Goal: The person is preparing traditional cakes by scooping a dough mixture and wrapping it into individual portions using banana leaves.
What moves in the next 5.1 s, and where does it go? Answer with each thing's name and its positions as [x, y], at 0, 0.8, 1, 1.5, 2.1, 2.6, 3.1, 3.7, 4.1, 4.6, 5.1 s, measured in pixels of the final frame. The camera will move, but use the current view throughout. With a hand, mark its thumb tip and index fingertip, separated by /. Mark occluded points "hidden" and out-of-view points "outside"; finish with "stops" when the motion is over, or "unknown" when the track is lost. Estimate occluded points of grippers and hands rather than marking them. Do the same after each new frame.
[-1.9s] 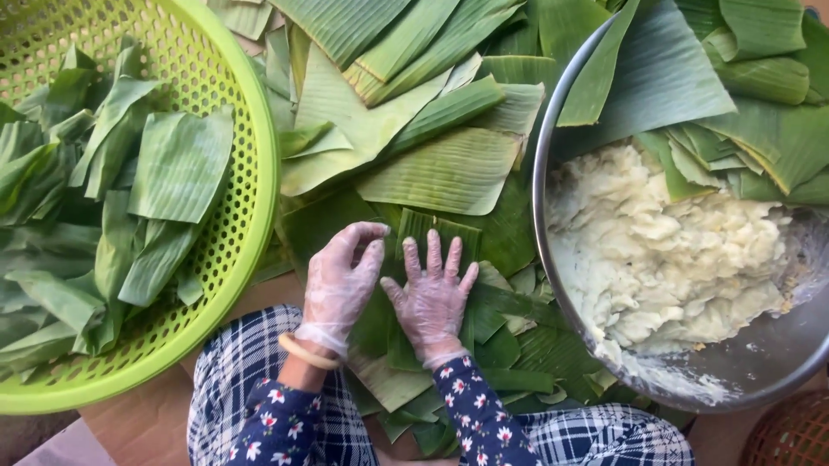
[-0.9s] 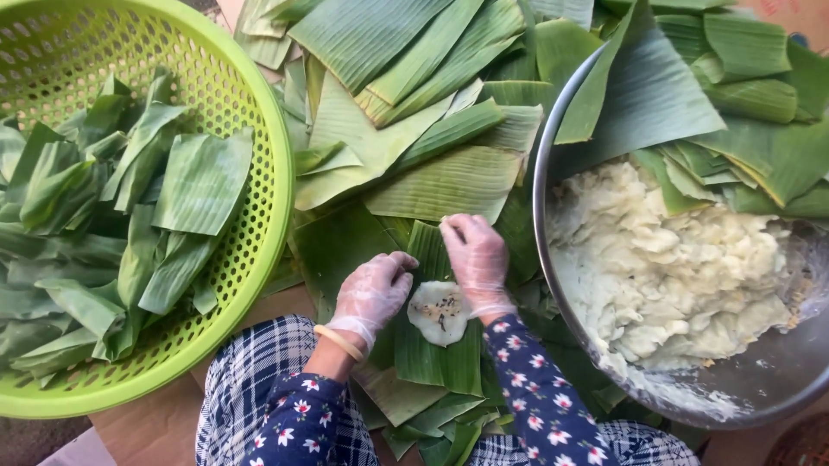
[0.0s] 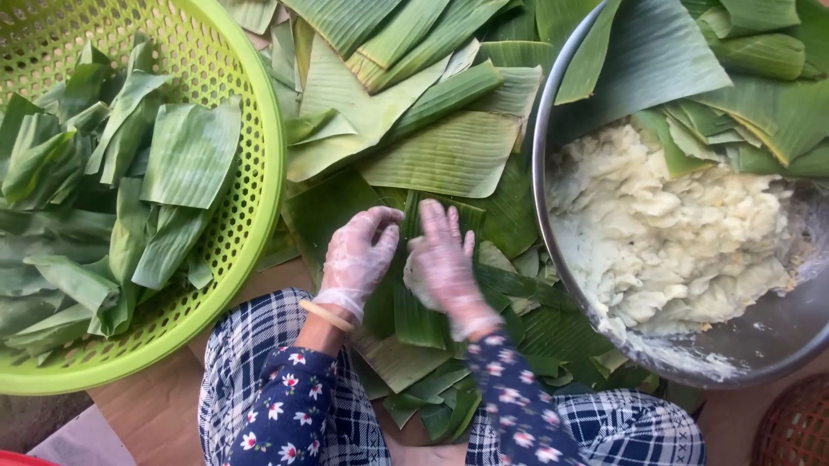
banana leaf wrapper with dough patty: [427, 274] [434, 253] [433, 254] [442, 248] [426, 271] [419, 278] [415, 270] [411, 278] [412, 281] [413, 290] [424, 278]
left hand: [393, 229]/[401, 217] [397, 294]/[394, 286] [390, 278]/[382, 275] [424, 265]/[434, 231] [468, 265]/[456, 217] [388, 235]/[376, 214] [395, 259]/[387, 215] [376, 288]/[372, 293] [382, 292]/[374, 296] [385, 287]/[377, 293] [392, 293]/[387, 295]
right hand: [414, 247]/[427, 203] [464, 310]/[469, 298] [469, 291]/[475, 292] [452, 299]/[461, 299] [474, 239]/[476, 211] [453, 257]/[440, 253] [415, 234]/[420, 197] [401, 229]/[409, 192] [405, 231]/[412, 195] [387, 252]/[403, 216] [420, 328]/[434, 260]

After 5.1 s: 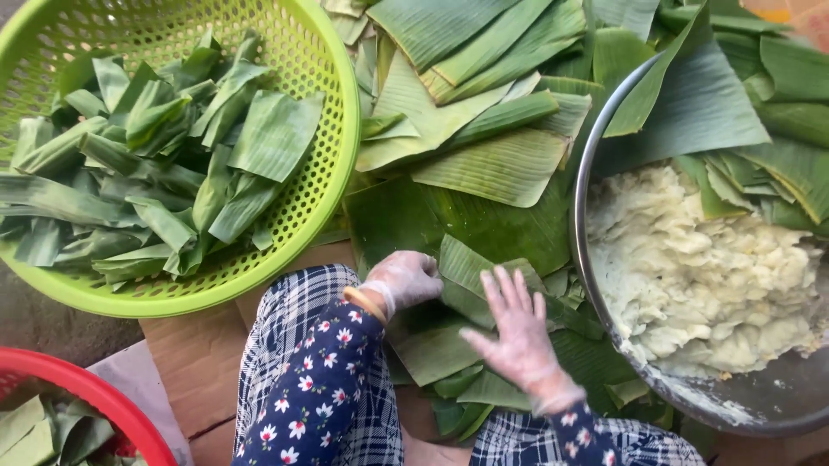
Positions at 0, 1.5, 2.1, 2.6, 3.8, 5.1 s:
banana leaf wrapper with dough patty: [469, 281] [446, 274] [442, 286] [439, 281] [469, 272] [467, 256]
left hand: [440, 287]/[434, 290] [413, 267]/[416, 253] [416, 269]/[413, 263] [416, 266]/[411, 268] [438, 280]/[431, 275] [435, 260]/[429, 263]
right hand: [457, 327]/[480, 267] [488, 271]/[482, 239] [429, 250]/[446, 215] [419, 252]/[435, 215] [474, 302]/[486, 264] [461, 299]/[474, 276]

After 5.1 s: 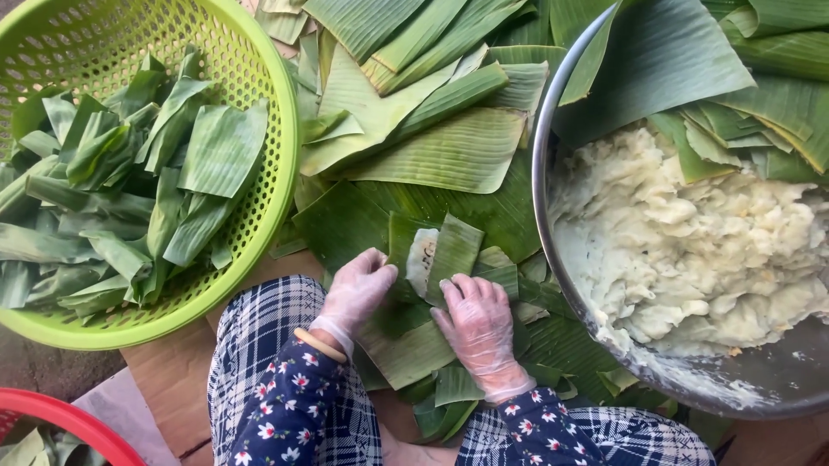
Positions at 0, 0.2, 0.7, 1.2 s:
banana leaf wrapper with dough patty: [434, 263] [430, 270] [423, 276] [422, 283]
left hand: [396, 272]/[391, 275] [386, 280]/[376, 280] [382, 294]/[373, 288] [383, 296]/[373, 294]
right hand: [434, 309]/[444, 284] [446, 297]/[451, 297] [471, 296]/[470, 299] [451, 308]/[454, 313]

